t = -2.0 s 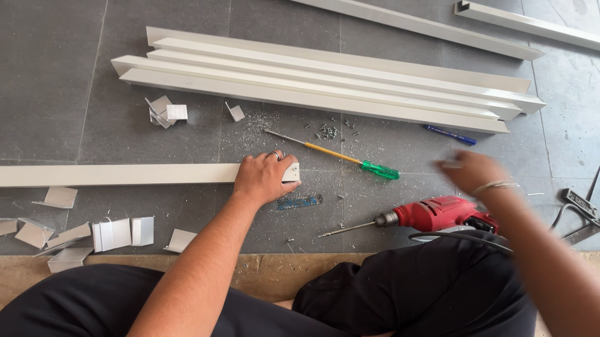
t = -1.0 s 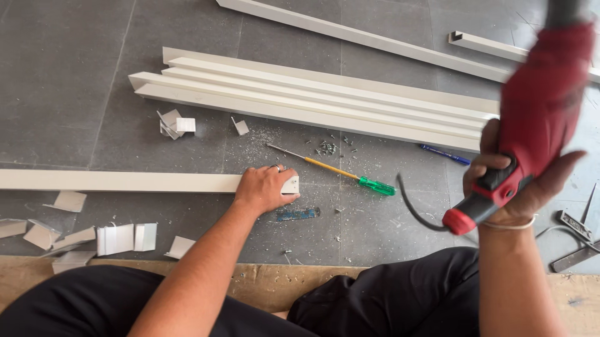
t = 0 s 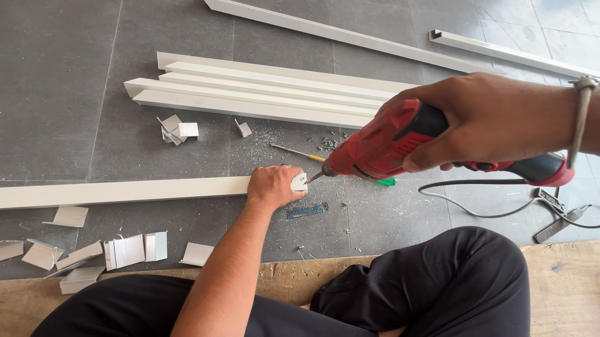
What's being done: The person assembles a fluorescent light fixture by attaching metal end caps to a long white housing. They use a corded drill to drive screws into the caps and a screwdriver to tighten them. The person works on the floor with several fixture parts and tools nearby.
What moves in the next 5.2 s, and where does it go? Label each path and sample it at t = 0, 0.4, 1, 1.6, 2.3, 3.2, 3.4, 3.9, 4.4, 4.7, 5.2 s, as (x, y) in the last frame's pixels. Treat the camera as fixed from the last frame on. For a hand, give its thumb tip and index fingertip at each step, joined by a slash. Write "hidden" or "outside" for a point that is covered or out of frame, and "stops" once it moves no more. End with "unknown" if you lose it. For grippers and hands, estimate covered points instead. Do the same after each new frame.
red corded drill: (398, 140) (384, 142) (340, 148) (344, 149) (349, 150) (346, 149) (348, 147) (347, 149) (349, 149) (352, 151) (347, 152)
right hand: (406, 170)/(394, 128) (392, 169)/(388, 131) (357, 186)/(346, 147) (360, 191)/(344, 151) (367, 189)/(347, 148) (366, 188)/(350, 148) (365, 186)/(354, 150) (369, 186)/(351, 149) (370, 187)/(352, 151) (368, 189)/(349, 148) (372, 189)/(353, 153)

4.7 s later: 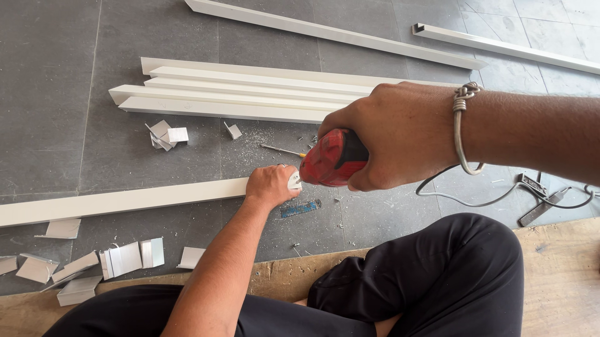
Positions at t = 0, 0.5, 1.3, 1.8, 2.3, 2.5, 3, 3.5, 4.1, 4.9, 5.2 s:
red corded drill: (337, 158) (334, 160) (334, 158) (335, 160) (334, 166) (340, 162) (346, 159) (348, 155) (347, 158) (459, 163) (424, 191)
left hand: (298, 191)/(291, 176) (298, 191)/(292, 176) (297, 191)/(292, 175) (297, 192)/(292, 176) (297, 191)/(293, 175) (298, 191)/(292, 177) (300, 189)/(292, 177) (298, 191)/(293, 177) (298, 191)/(292, 177) (304, 197)/(295, 173) (305, 157)/(291, 140)
right hand: (356, 190)/(336, 150) (359, 189)/(340, 155) (358, 188)/(335, 151) (360, 191)/(335, 153) (356, 198)/(334, 161) (368, 193)/(348, 163) (372, 187)/(346, 156) (374, 182)/(348, 151) (376, 184)/(345, 151) (484, 161)/(458, 153) (444, 186)/(416, 189)

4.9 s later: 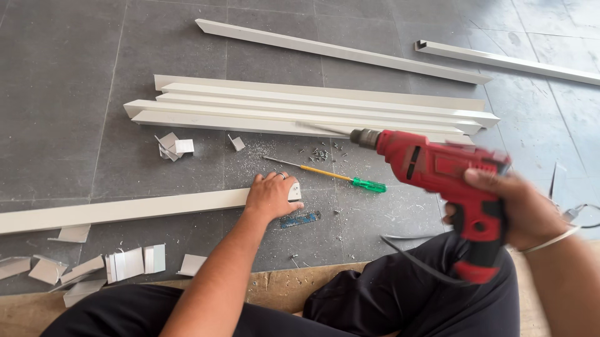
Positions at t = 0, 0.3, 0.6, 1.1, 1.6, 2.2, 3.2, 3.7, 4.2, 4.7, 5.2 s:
red corded drill: (448, 176) (418, 204) (407, 202) (412, 206) (420, 192) (428, 186) (413, 206) (412, 209) (436, 177) (388, 168) (383, 169)
left hand: (301, 208)/(293, 184) (301, 169)/(289, 152) (272, 148)/(274, 141) (281, 163)/(283, 156) (280, 153)/(286, 146) (337, 213)/(333, 205) (261, 164)/(263, 159) (264, 163)/(268, 162) (292, 183)/(295, 182) (287, 204)/(298, 194) (288, 202)/(297, 194)
right hand: (470, 174)/(448, 167) (436, 199)/(410, 202) (422, 196)/(399, 203) (427, 201)/(406, 204) (441, 188)/(414, 186) (447, 183)/(416, 179) (429, 204)/(405, 201) (431, 208)/(408, 207) (442, 193)/(437, 165) (386, 191)/(387, 162) (378, 189)/(385, 162)

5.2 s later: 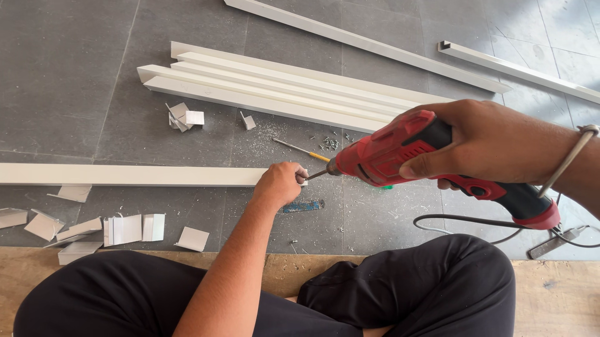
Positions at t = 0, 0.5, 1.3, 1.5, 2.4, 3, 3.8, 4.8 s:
red corded drill: (408, 154) (401, 152) (358, 150) (348, 143) (340, 140) (341, 137) (339, 140) (335, 154)
long white metal housing: (153, 175) (153, 175) (159, 176) (161, 176) (164, 176) (167, 175) (169, 175) (161, 170)
left hand: (296, 185)/(305, 179) (296, 185)/(304, 178) (306, 194)/(301, 169) (303, 188)/(298, 173) stops
right hand: (401, 174)/(409, 149) (394, 175)/(403, 146) (373, 189)/(356, 140) (362, 179)/(349, 135) (350, 177)/(339, 137) (352, 176)/(340, 134) (355, 176)/(336, 139) (362, 184)/(334, 144)

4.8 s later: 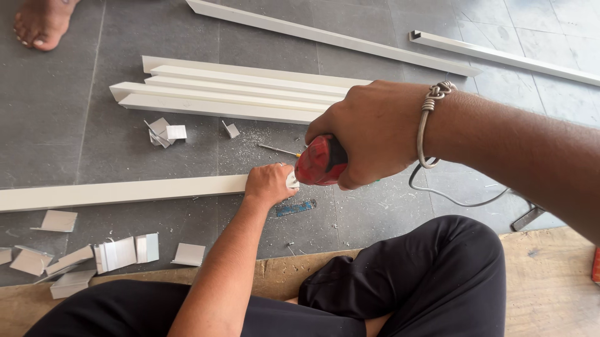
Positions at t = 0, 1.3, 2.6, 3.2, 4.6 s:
red corded drill: (322, 161) (428, 195) (410, 198) stops
long white metal housing: (148, 189) (153, 174) (133, 195) (75, 144) (126, 190)
left hand: (296, 190)/(290, 174) (312, 186)/(301, 165) (285, 204)/(283, 161) outside (176, 192)/(181, 168)
right hand: (351, 188)/(319, 151) (431, 177)/(425, 195) (337, 192)/(333, 174) (359, 193)/(361, 186) (342, 183)/(339, 178)

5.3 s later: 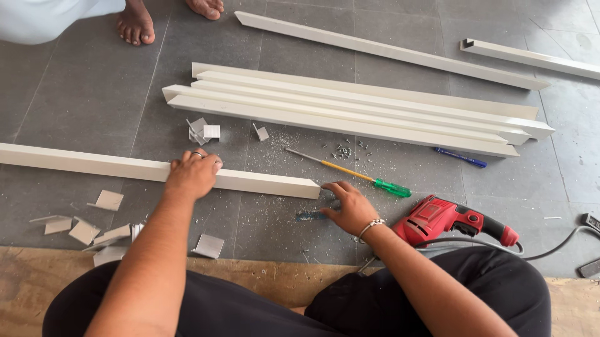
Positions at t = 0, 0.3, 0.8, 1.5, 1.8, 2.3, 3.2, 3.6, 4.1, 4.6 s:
red corded drill: (439, 218) (439, 218) (439, 218) (439, 218) (439, 218) (431, 214) (422, 179) (379, 194) (394, 189) (452, 169)
long white metal housing: (159, 171) (170, 170) (175, 173) (160, 172) (160, 172) (160, 172) (160, 172) (160, 172) (160, 172) (179, 171)
left hand: (223, 162)/(220, 164) (255, 172)/(244, 169) (271, 191)/(266, 163) (298, 247)/(298, 237) (203, 196)/(197, 194) (207, 190)/(200, 190) (236, 139)/(244, 138) (229, 137)/(235, 137) (253, 147)/(259, 148) (325, 204)/(330, 183)
right hand: (321, 210)/(323, 184) (319, 184)/(317, 179) (309, 255)/(303, 247) (325, 231)/(324, 221) (374, 188)/(380, 177) (421, 188)/(443, 210) (444, 210)/(415, 168) (393, 216)/(371, 188) (412, 217)/(393, 176) (447, 193)/(439, 154)

